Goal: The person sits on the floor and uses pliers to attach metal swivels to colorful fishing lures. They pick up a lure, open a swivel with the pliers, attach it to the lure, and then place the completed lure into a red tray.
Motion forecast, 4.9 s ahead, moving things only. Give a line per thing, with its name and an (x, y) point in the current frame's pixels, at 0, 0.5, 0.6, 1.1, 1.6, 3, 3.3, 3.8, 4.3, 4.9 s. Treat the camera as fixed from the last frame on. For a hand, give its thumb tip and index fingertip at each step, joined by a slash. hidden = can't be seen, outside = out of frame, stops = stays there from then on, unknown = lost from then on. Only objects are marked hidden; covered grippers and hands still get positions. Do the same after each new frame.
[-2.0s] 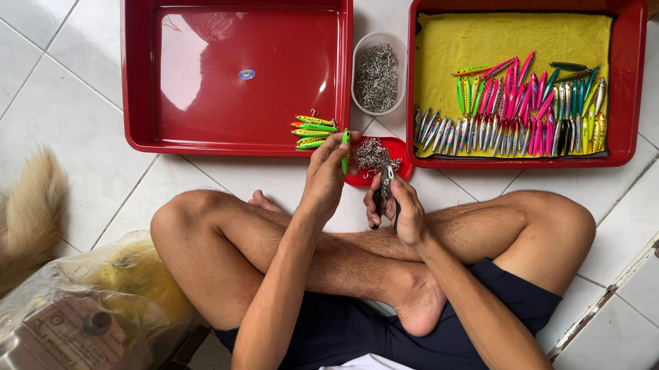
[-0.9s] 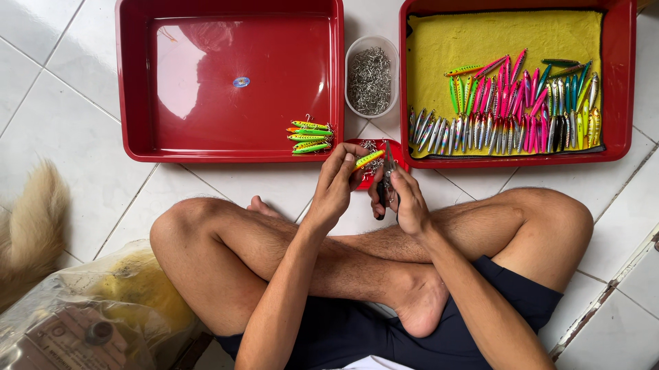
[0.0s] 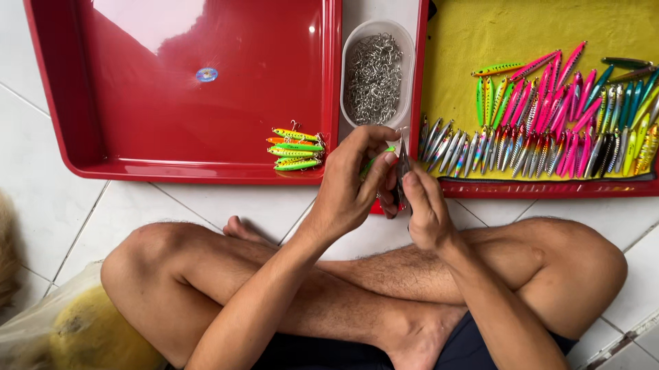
black-handled metal pliers: (403, 175) (400, 174) (400, 174) (399, 174) (400, 185) (406, 189) (401, 173) (422, 193) (379, 216) (412, 244)
green, yellow and orange spotted lure: (378, 159) (376, 156) (375, 156) (372, 155) (383, 152) (386, 155) (371, 148) (342, 136) (339, 143) (377, 207)
left hand: (392, 152)/(400, 138) (396, 150)/(396, 139) (394, 150)/(395, 141) (387, 150)/(390, 142) (388, 150)/(393, 143) (389, 158)/(394, 147) (381, 158)/(389, 154) (349, 128)/(353, 106) (346, 136)/(341, 110) (394, 227)/(421, 182)
right hand: (406, 170)/(381, 186) (403, 171)/(382, 191) (404, 171)/(382, 192) (405, 171)/(384, 192) (412, 173)/(381, 204) (411, 176)/(388, 202) (406, 174)/(396, 192) (415, 197)/(414, 189) (374, 224)/(386, 208) (415, 253)/(413, 266)

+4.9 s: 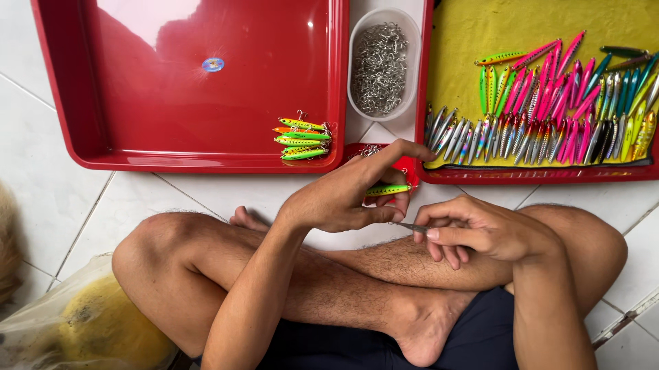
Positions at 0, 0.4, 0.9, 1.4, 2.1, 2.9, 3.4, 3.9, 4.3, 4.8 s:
black-handled metal pliers: (420, 229) (425, 190) (403, 190) (444, 157) (462, 161) (411, 182) (405, 181) stops
green, yellow and orange spotted lure: (388, 190) (365, 145) (355, 139) (371, 148) (379, 152) (362, 142) (365, 143) (369, 144) stops
small metal swivel: (395, 222) (399, 202) (402, 177) (406, 152) (417, 158) (400, 143) stops
left hand: (405, 210)/(433, 164) (397, 156)/(376, 104) (385, 135)/(352, 103) (403, 149)/(375, 111) (417, 164)/(398, 103) (400, 148)/(373, 100) (404, 145)/(377, 106) (403, 147)/(386, 111) stops
right hand: (424, 237)/(420, 251) (405, 209)/(399, 191) (379, 207)/(380, 186) (406, 158)/(426, 156) (428, 161)/(440, 157) (420, 176)/(388, 196) (410, 179)/(374, 194) (411, 181)/(377, 199) (413, 179)/(382, 199) (415, 180)/(384, 201)

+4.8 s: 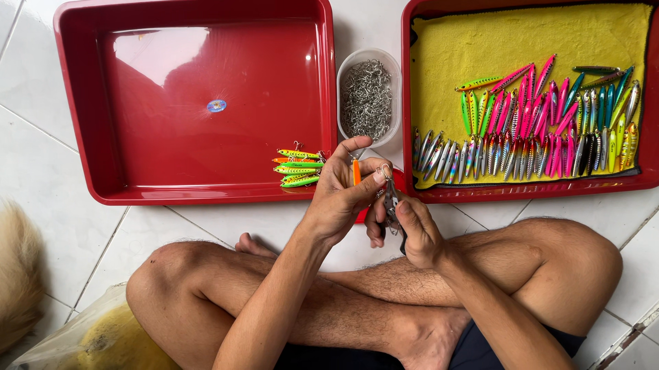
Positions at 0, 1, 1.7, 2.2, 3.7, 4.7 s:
black-handled metal pliers: (392, 202) (404, 196) (388, 207) (386, 208) (384, 190) (391, 202)
green, yellow and orange spotted lure: (356, 172) (353, 163) (371, 166) (368, 170) (371, 167) (372, 162)
small metal swivel: (385, 172) (400, 154) (377, 183) (375, 185) hidden hidden
left hand: (387, 175)/(373, 142) (359, 172)/(346, 182) (378, 187)/(373, 174) (380, 194)/(373, 178) (376, 187)/(375, 175) (369, 177)/(373, 162)
right hand: (400, 202)/(374, 223) (410, 178)/(390, 199) (394, 190)/(377, 214) (391, 193)/(378, 218) (391, 190)/(386, 207) (394, 186)/(380, 214)

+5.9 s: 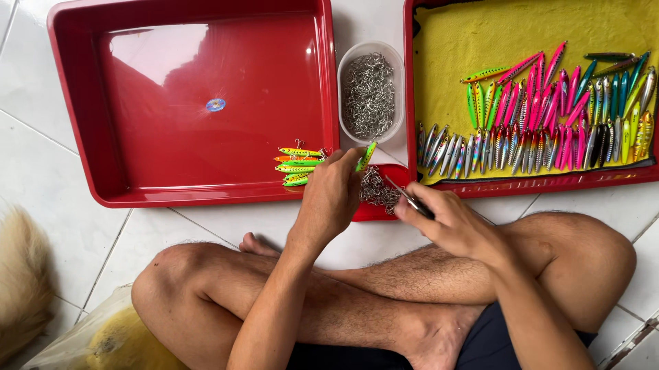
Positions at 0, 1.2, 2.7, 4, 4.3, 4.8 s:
black-handled metal pliers: (411, 199) (412, 195) (407, 190) (399, 202) (430, 182) (488, 55)
green, yellow and orange spotted lure: (367, 156) (385, 154) (374, 153) (303, 148) (304, 149) (294, 149)
left hand: (354, 174)/(366, 155) (356, 161)/(379, 148) (357, 161)/(369, 141) (287, 145)/(302, 141) (288, 143)/(300, 137) (295, 145)/(303, 143)
right hand: (398, 203)/(400, 209) (414, 180)/(390, 198) (395, 190)/(386, 198) (385, 205)/(384, 206) (406, 195)/(402, 182) (484, 76)/(488, 65)

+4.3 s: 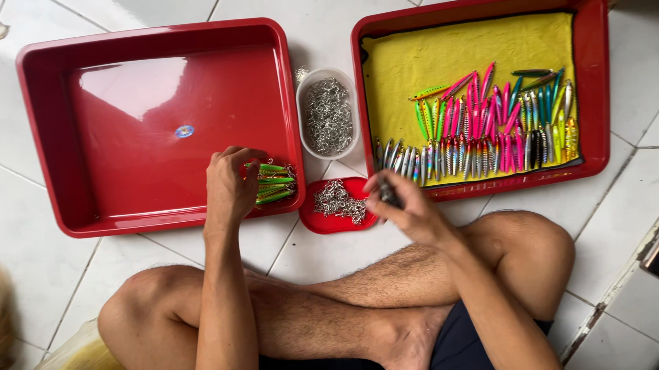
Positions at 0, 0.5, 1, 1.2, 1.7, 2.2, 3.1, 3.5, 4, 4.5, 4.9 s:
black-handled metal pliers: (387, 191) (430, 77) (368, 162) (394, 203) (388, 242) (391, 246) (395, 227) (380, 238) (386, 199) (389, 195) (385, 201)
green, yellow and orange spotted lure: (429, 92) (421, 89) (315, 176) (271, 155) (205, 174) (234, 172) (322, 197) (318, 186) stops
small metal swivel: hidden hidden hidden hidden (362, 226) (355, 226) (360, 204) (359, 212) (347, 208) (353, 210) (355, 206)
left hand: (256, 163)/(267, 157) (264, 165)/(271, 163) (335, 176)/(348, 159) (279, 150)/(295, 141) (173, 164)/(195, 154) (213, 144)/(236, 141) (340, 204)/(347, 200) (338, 194)/(345, 184) (351, 204)/(356, 185) (357, 209)/(361, 188) (353, 204)/(356, 184)
right hand: (366, 205)/(363, 193) (429, 95)/(431, 86) (350, 171)/(350, 157) (377, 222)/(372, 190) (395, 262)/(387, 227) (383, 262)/(380, 232) (416, 216)/(379, 232) (396, 245)/(358, 240) (359, 218)/(366, 193) stops

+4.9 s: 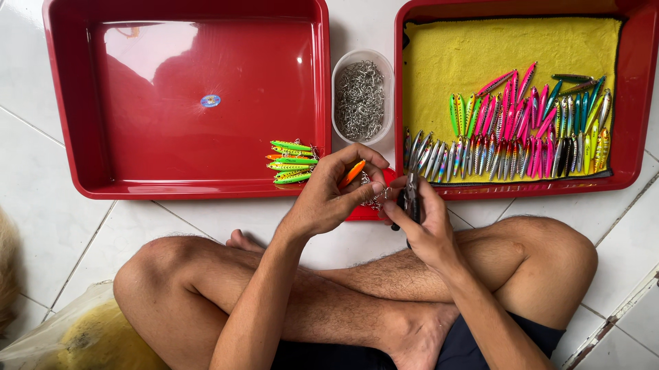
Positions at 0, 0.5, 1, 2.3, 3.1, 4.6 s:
black-handled metal pliers: (412, 192) (431, 186) (440, 184) (450, 213) (405, 226) (398, 222)
green, yellow and orange spotted lure: (354, 172) (357, 171) (360, 172) (363, 183) (348, 172) (349, 172)
small metal swivel: (384, 193) (396, 184) (396, 187) (402, 205) (391, 190) (389, 188)
left hand: (387, 190)/(392, 170) (396, 182)/(388, 153) (397, 187)/(392, 159) (401, 205)/(402, 176) (392, 193)/(388, 156) (392, 190)/(386, 153)
right hand: (387, 204)/(394, 185) (397, 198)/(410, 181) (401, 192)/(418, 182) (412, 210)/(429, 195) (411, 234)/(380, 232) (403, 225)/(369, 228)

